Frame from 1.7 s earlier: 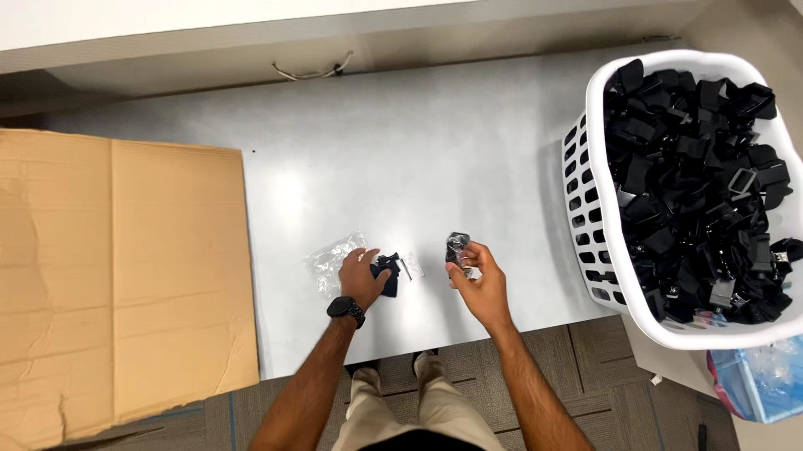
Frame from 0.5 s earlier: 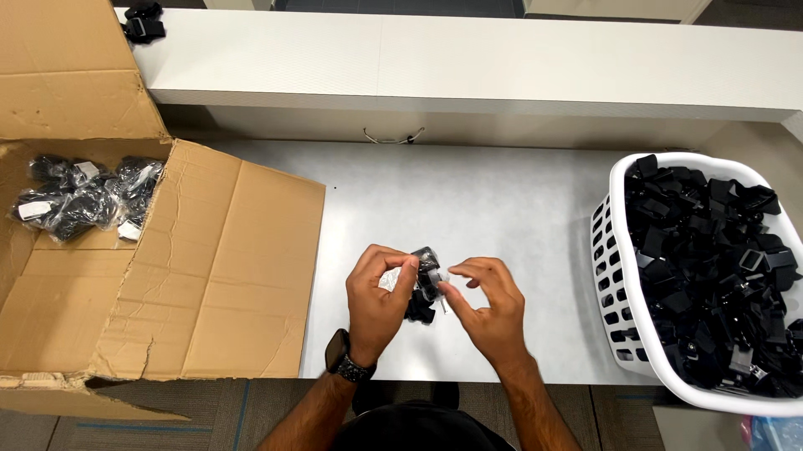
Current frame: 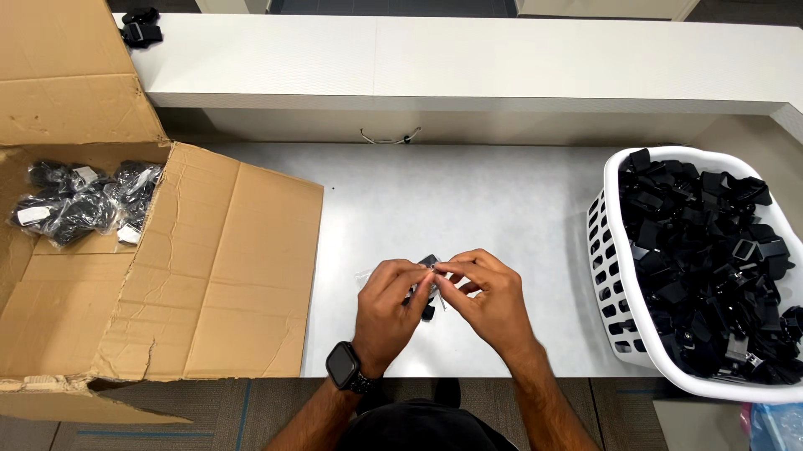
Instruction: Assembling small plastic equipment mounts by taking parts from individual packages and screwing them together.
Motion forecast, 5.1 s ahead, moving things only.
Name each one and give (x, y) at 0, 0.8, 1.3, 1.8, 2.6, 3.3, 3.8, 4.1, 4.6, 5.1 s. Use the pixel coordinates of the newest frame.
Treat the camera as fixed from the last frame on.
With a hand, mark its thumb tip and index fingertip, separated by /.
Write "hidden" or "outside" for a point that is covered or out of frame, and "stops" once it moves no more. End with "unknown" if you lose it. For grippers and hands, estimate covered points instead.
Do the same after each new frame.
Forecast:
black phone clamp: (429, 268) (441, 280) (442, 291) (432, 276) (440, 252) (428, 246) (432, 261) (434, 255) (440, 274) (434, 284)
small clear plastic bag: (429, 268) (441, 277) (442, 289) (433, 275) (439, 252) (427, 244) (425, 256) (423, 255) (433, 269) (428, 279)
left hand: (430, 277)/(430, 274) (440, 280)/(435, 262) (440, 283)/(441, 277) (419, 260)/(423, 256) (428, 269)/(424, 267) (404, 255)/(404, 256) (403, 256)/(406, 250) (414, 266)/(413, 245) (403, 253)/(409, 234) (402, 250)/(408, 250)
right hand: (435, 279)/(434, 265) (453, 274)/(448, 268) (451, 281)/(448, 278) (461, 266)/(454, 267) (453, 278)/(450, 279) (440, 276)/(439, 258) (451, 275)/(456, 253) (440, 289)/(442, 249) (465, 296)/(466, 283) (454, 301)/(455, 299)

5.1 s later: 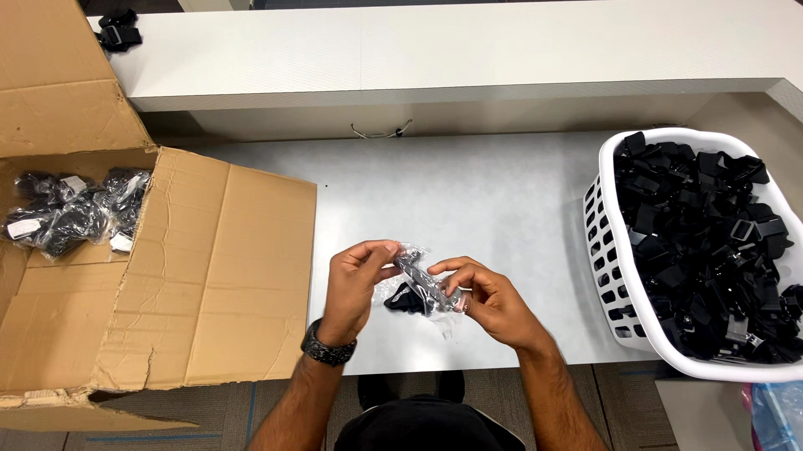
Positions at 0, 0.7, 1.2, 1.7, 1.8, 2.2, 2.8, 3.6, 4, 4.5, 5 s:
black phone clamp: (430, 282) (440, 294) (450, 281) (481, 258) (482, 263) (491, 266) (524, 271) (445, 266) (457, 281) (457, 275) (463, 264)
black head strap mount: (406, 299) (406, 299) (406, 299) (406, 299) (406, 299) (410, 281) (425, 267) (391, 287) stops
small clear plastic bag: (424, 277) (424, 283) (386, 247) (377, 271) stops
left hand: (397, 249)/(403, 248) (406, 248)/(420, 252) (357, 229)/(366, 231) (358, 264)/(355, 265) (360, 273)/(353, 277) (436, 295)/(413, 283) (430, 290)/(420, 280) (412, 286)/(393, 245) (414, 275)/(400, 244) (419, 277)/(418, 249) (419, 286)/(387, 236)
right hand: (451, 299)/(452, 296) (467, 300)/(466, 301) (467, 306)/(463, 301) (508, 265)/(500, 267) (511, 266)/(502, 271) (507, 277)/(510, 283) (511, 291)/(526, 269) (426, 284)/(437, 258) (416, 296)/(427, 264) (419, 282)/(429, 253) (418, 266)/(443, 277)

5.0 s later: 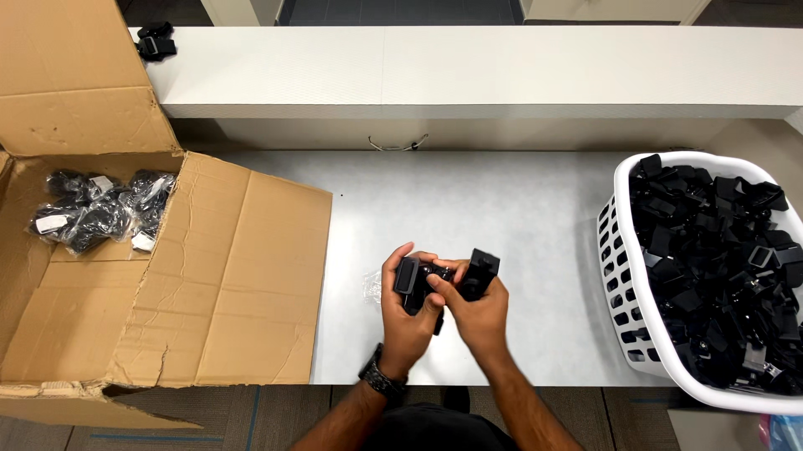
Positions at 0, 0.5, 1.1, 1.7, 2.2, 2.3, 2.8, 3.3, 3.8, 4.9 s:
black phone clamp: (477, 274) (459, 257) (449, 260) (450, 258) (443, 258) (443, 259) (463, 282) (481, 291) (478, 288) (467, 274)
black head strap mount: (418, 283) (408, 268) (401, 271) (410, 270) (405, 265) (404, 266) (416, 271) (425, 278) (419, 272) (417, 253)
left hand: (434, 293)/(403, 243) (434, 272)/(417, 241) (417, 272)/(416, 255) (438, 269)/(416, 252) (415, 269)/(416, 258) (416, 269)/(416, 258) (437, 274)/(423, 256) (452, 283)/(432, 256) (451, 281)/(431, 258) (431, 266)/(429, 253)
right hand: (432, 274)/(456, 286) (467, 267)/(449, 261) (453, 277)/(449, 263) (453, 277)/(455, 269) (447, 272)/(446, 260) (448, 272)/(444, 260) (465, 303)/(452, 269) (453, 306)/(459, 274) (459, 299)/(467, 271) (463, 278)/(465, 257)

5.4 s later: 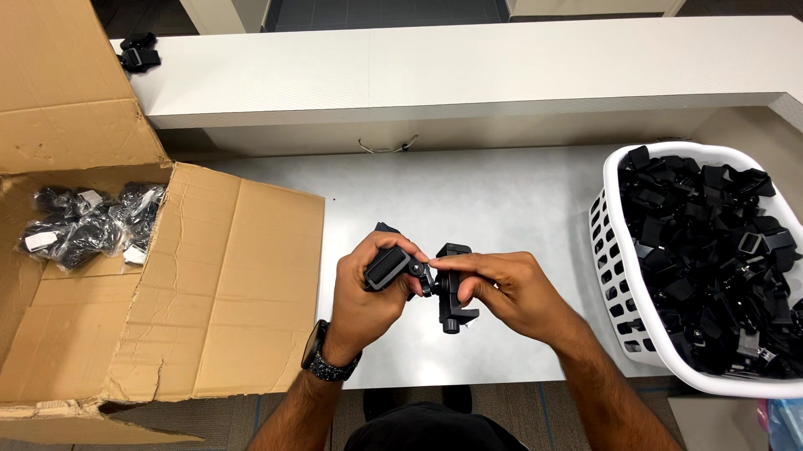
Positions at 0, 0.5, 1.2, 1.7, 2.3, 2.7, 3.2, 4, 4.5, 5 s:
black phone clamp: (453, 288) (443, 276) (436, 270) (460, 270) (493, 250) (473, 244) (462, 257) (464, 259) (452, 261) (450, 264)
black head strap mount: (393, 266) (397, 271) (395, 275) (401, 280) (409, 282) (409, 284) (410, 285) (411, 282) (396, 268) (393, 267)
left hand: (422, 272)/(414, 256) (428, 283)/(423, 262) (419, 265)/(400, 246) (421, 264)/(403, 244) (421, 263)/(411, 240) (424, 267)/(411, 242) (434, 274)/(418, 245) (438, 274)/(420, 245) (432, 273)/(413, 251) (417, 268)/(411, 255)
right hand: (455, 286)/(440, 265) (447, 297)/(439, 270) (451, 296)/(441, 276) (462, 275)/(476, 241) (500, 239)/(500, 231) (494, 249)/(480, 223) (462, 278)/(457, 250) (461, 276)/(462, 253) (456, 282)/(457, 271) (449, 272)/(449, 262)

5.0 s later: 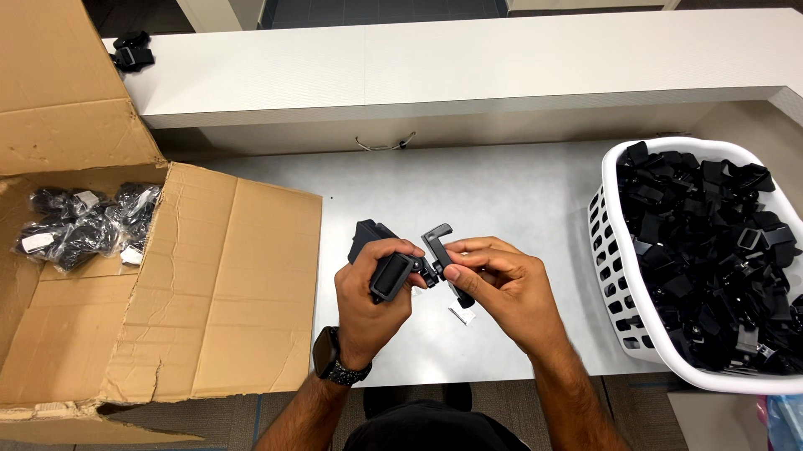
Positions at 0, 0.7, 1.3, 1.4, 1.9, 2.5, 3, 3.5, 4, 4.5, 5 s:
black phone clamp: (448, 263) (449, 263) (463, 283) (464, 280) (462, 289) (463, 293) (467, 292) (465, 291) (462, 291) (472, 294) (471, 284)
black head strap mount: (390, 267) (389, 266) (397, 271) (397, 273) (395, 276) (400, 279) (405, 283) (402, 281) (398, 279) (400, 279) (408, 281)
left hand: (414, 268)/(408, 255) (414, 266)/(405, 252) (433, 276)/(418, 257) (432, 276)/(418, 258) (427, 280)/(418, 266) (421, 283)/(432, 272) (441, 292)/(454, 292) (425, 287)/(426, 278) (429, 285)/(419, 268) (434, 285)/(423, 268) (429, 292)/(436, 276)
right hand: (446, 272)/(447, 261) (457, 318)/(451, 257) (459, 289)/(450, 265) (456, 289)/(448, 266) (458, 302)/(460, 280) (458, 286)/(461, 287) (452, 282)/(465, 293) (464, 283)/(448, 252) (471, 290)/(446, 265) (470, 300)/(449, 269) (462, 311)/(474, 319)

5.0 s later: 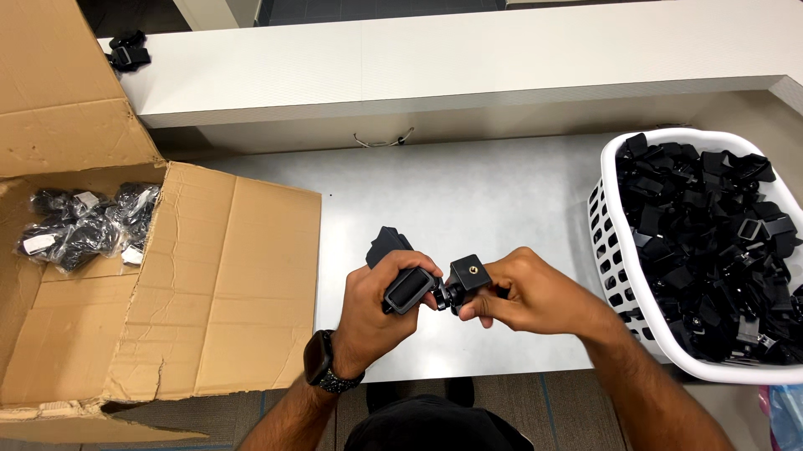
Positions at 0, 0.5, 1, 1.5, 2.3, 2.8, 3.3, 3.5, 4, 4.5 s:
black phone clamp: (467, 279) (466, 297) (466, 301) (481, 277) (464, 288) (462, 274) (461, 287) (459, 286) (462, 284) (466, 288)
left hand: (426, 287)/(432, 271) (426, 287)/(448, 288) (428, 287)/(430, 281) (424, 278)/(405, 254) (430, 279)/(410, 254) (424, 281)/(417, 265) (420, 276)/(436, 266) (421, 275)/(436, 271) (420, 275)/(435, 273) (435, 284)/(443, 283)
right hand: (458, 306)/(471, 314) (456, 298)/(489, 323) (450, 296)/(444, 301) (464, 300)/(467, 259) (451, 296)/(458, 265) (456, 294)/(462, 245) (456, 288)/(448, 244) (453, 279)/(444, 249) (450, 266)/(443, 263) (457, 276)/(460, 251)

